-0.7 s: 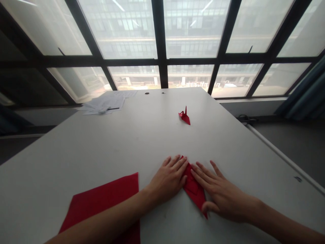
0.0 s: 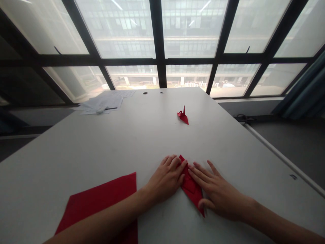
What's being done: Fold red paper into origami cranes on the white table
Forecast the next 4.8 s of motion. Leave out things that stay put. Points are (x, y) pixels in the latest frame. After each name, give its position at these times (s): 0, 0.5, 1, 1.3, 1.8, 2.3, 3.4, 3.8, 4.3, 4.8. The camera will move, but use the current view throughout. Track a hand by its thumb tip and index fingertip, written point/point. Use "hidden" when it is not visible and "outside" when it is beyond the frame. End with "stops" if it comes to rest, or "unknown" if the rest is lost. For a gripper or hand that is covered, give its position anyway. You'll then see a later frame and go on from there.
left hand: (184, 175)/(189, 162) (182, 173)/(184, 157) (190, 192)/(192, 165) (193, 195)/(194, 168) (192, 194)/(194, 168) (190, 197)/(197, 174) (191, 193)/(197, 173) (188, 191)/(194, 169) (190, 192)/(191, 167) (189, 191)/(195, 171)
right hand: (197, 205)/(189, 172) (197, 206)/(188, 172) (198, 208)/(191, 171) (207, 199)/(198, 171) (208, 180)/(199, 174) (202, 190)/(196, 184) (203, 183)/(196, 177) (203, 184)/(196, 177) (203, 183)/(196, 178) (202, 184)/(197, 174)

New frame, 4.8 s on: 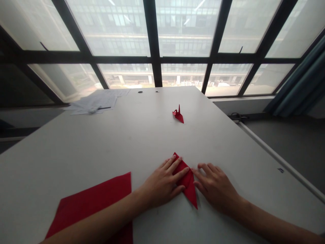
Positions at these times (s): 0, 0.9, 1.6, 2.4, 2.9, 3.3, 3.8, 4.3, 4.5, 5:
partly folded red origami paper: (185, 180) (183, 178) (177, 181) (173, 182) (173, 185) stops
left hand: (184, 189)/(190, 169) (175, 164)/(173, 148) (173, 167)/(169, 158) (173, 163)/(176, 161) (177, 172)/(184, 168) (176, 173)/(184, 171) (175, 174)/(185, 171) (178, 178)/(184, 173) stops
right hand: (197, 181)/(192, 171) (196, 183)/(189, 173) (184, 197)/(180, 177) (184, 196)/(178, 176) (185, 190)/(178, 173) (185, 190)/(178, 172) (186, 189)/(179, 173) (188, 183)/(180, 170) (186, 174)/(180, 159) (185, 169)/(183, 156)

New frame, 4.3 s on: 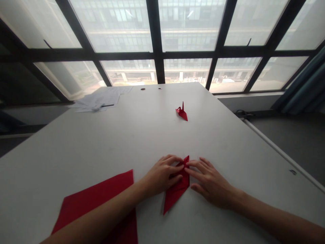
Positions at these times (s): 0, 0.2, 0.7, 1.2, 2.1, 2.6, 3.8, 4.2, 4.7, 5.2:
partly folded red origami paper: (178, 185) (178, 185) (178, 185) (177, 186) (179, 185) (179, 185) (182, 185) (181, 182) (181, 181) (183, 171)
left hand: (182, 177)/(188, 172) (182, 177)/(187, 173) (181, 177)/(187, 173) (181, 179)/(188, 169) (180, 201)/(187, 173) (180, 202)/(187, 173) (190, 208)/(189, 170) (189, 212)/(189, 172) (189, 218)/(183, 174) (178, 178)/(182, 175)
right hand: (192, 183)/(184, 169) (190, 173)/(184, 158) (189, 168)/(187, 155) (189, 170)/(184, 156) (187, 171)/(184, 157) (188, 178)/(180, 162) (186, 181)/(179, 162) (188, 170)/(189, 150) (187, 173)/(184, 155) (191, 168)/(191, 150)

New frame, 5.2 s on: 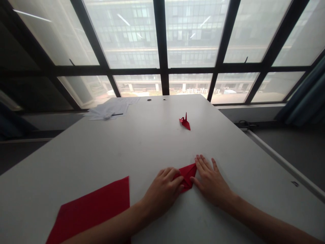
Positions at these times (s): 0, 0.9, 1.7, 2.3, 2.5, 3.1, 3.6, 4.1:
partly folded red origami paper: (186, 178) (183, 177) (183, 174) (182, 180) (181, 181) (180, 186) (185, 185) (185, 187)
left hand: (182, 185)/(185, 182) (178, 181)/(184, 168) (180, 183)/(180, 180) (176, 170)/(174, 177) (176, 176)/(173, 169) (177, 189)/(175, 190) (177, 187)/(179, 171) (178, 189)/(181, 174)
right hand: (193, 176)/(194, 158) (194, 179)/(187, 175) (193, 185)/(185, 186) (192, 186)/(191, 191) (189, 192)/(186, 192) (187, 198)/(185, 202) (190, 179)/(188, 176) (193, 182)/(189, 176)

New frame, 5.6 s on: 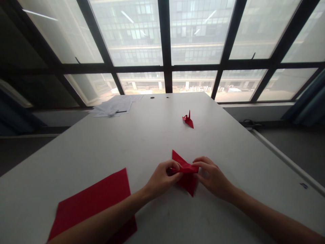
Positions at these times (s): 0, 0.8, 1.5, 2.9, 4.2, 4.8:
partly folded red origami paper: (186, 174) (184, 177) (188, 176) (190, 182) (190, 172) (194, 175)
left hand: (185, 173)/(180, 174) (178, 175)/(186, 172) (178, 165)/(181, 161) (182, 178)/(189, 167) (187, 183)/(193, 166) (187, 184)/(196, 176)
right hand: (195, 173)/(191, 167) (197, 177)/(190, 178) (199, 168)/(202, 177) (194, 166)/(194, 173) (194, 169)/(195, 151) (206, 166)/(203, 163)

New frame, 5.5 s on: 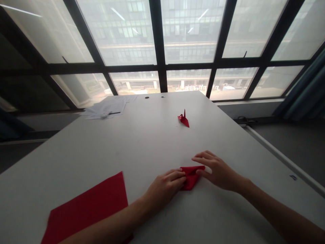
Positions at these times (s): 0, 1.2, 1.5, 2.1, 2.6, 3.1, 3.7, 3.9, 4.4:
left hand: (184, 184)/(190, 182) (186, 188)/(190, 179) (185, 186)/(192, 176) (184, 190)/(191, 183) (184, 190)/(192, 183) (183, 189)/(191, 183) (183, 189)/(192, 182) (183, 192)/(192, 182) (182, 191)/(190, 184)
right hand: (199, 171)/(191, 163) (197, 176)/(198, 180) (196, 176)/(199, 178) (203, 161)/(200, 157) (199, 172)/(191, 159) (206, 167)/(196, 153) (185, 212)/(186, 174) (186, 213)/(188, 173) (190, 203)/(197, 170)

